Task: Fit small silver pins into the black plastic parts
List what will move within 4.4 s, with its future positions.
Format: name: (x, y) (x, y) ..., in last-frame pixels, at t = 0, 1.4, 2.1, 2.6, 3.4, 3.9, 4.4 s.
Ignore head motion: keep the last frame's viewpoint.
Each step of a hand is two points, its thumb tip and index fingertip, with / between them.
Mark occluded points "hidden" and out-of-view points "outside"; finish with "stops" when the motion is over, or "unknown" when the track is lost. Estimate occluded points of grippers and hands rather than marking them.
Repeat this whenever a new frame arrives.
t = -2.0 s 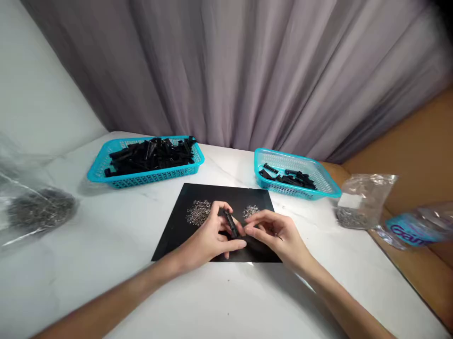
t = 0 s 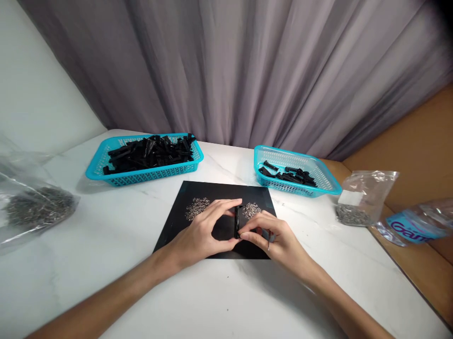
black plastic part: (236, 222) (242, 232) (244, 236) (245, 236) (241, 234) (244, 236) (241, 240)
metal tweezers: (269, 243) (271, 232) (266, 242) (264, 242) (258, 258) hidden hidden
left hand: (235, 236)/(243, 203) (246, 252)/(246, 214) (245, 254)/(250, 216) (246, 255)/(250, 216) (246, 251)/(247, 212) (246, 255)/(247, 217) (244, 256)/(250, 225)
right hand: (243, 234)/(240, 238) (258, 218)/(253, 220) (256, 222)/(250, 221) (253, 220)/(251, 219) (252, 230)/(241, 219) (249, 216)/(248, 214) (244, 224)/(247, 221)

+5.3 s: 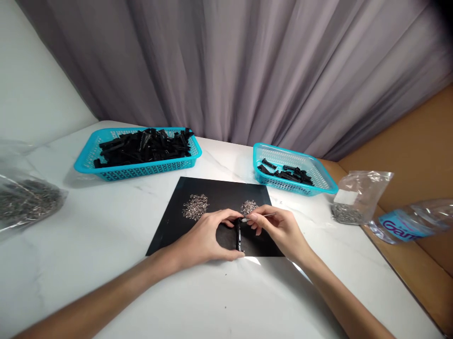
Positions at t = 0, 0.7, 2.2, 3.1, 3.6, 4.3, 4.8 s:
black plastic part: (239, 234) (236, 228) (185, 171) (187, 174) (196, 180) (219, 205) (222, 210)
left hand: (242, 256)/(246, 220) (241, 252)/(242, 212) (193, 168)/(191, 168) (197, 173)/(193, 169) (208, 187)/(200, 173) (224, 222)/(224, 189) (223, 226)/(226, 193)
right hand: (251, 215)/(247, 220) (264, 206)/(252, 220) (210, 206)/(199, 203) (210, 201)/(201, 193) (219, 188)/(217, 190) (240, 212)/(233, 214) (236, 213)/(232, 216)

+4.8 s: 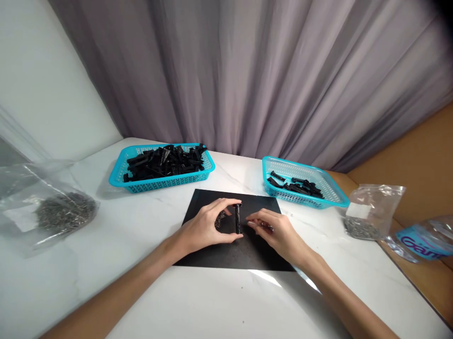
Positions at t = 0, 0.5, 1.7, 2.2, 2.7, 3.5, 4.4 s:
black plastic part: (238, 219) (239, 218) (235, 226) (232, 221) (229, 216) (243, 225) (240, 220)
left hand: (239, 235)/(242, 204) (238, 231)/(244, 202) (225, 239)/(242, 209) unknown
right hand: (251, 223)/(248, 226) (245, 227)/(245, 228) (233, 242)/(233, 244) unknown

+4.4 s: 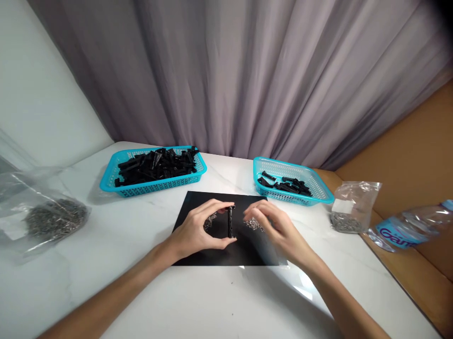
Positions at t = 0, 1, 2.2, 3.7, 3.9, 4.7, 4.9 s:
black plastic part: (230, 222) (223, 222) (279, 184) hidden hidden hidden hidden
metal tweezers: hidden (239, 229) hidden (283, 192) stops
handful of black plastic parts: hidden hidden hidden hidden hidden (190, 161) (183, 155)
left hand: (232, 238)/(236, 207) (226, 233)/(226, 207) (204, 197)/(204, 188) (192, 160)/(189, 157) (197, 158)/(195, 156) (196, 163)/(194, 160) (193, 157)/(191, 155)
right hand: (252, 213)/(245, 225) (245, 225)/(242, 230) (285, 186)/(282, 186) (282, 199)/(282, 196) stops

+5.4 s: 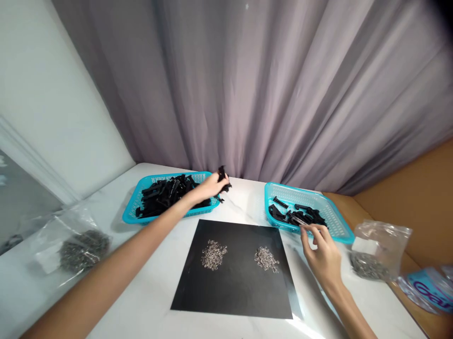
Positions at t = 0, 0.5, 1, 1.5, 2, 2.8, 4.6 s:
handful of black plastic parts: (223, 183) (246, 209) (247, 214) (243, 214) stops
left hand: (228, 179)/(230, 182) (244, 217)/(247, 208) (240, 212)/(243, 202) unknown

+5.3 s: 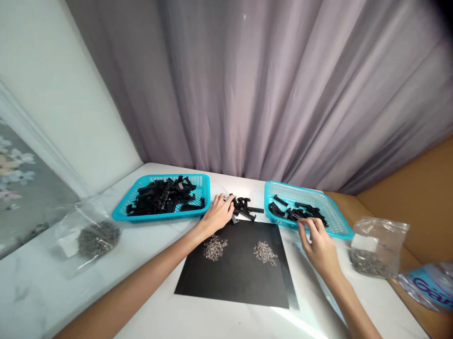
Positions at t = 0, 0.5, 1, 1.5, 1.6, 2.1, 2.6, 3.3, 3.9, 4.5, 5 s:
handful of black plastic parts: hidden hidden hidden hidden hidden hidden (192, 199) (194, 174) (243, 209) (237, 210) (237, 210)
left hand: (231, 205)/(236, 202) (179, 209)/(193, 197) (190, 216)/(204, 199) (190, 211)/(203, 202) (191, 212)/(203, 203) (191, 210)/(200, 209) (195, 198)/(197, 190) (200, 172)/(202, 170) (253, 211)/(254, 204) (238, 206)/(240, 197) (199, 203)/(197, 197)

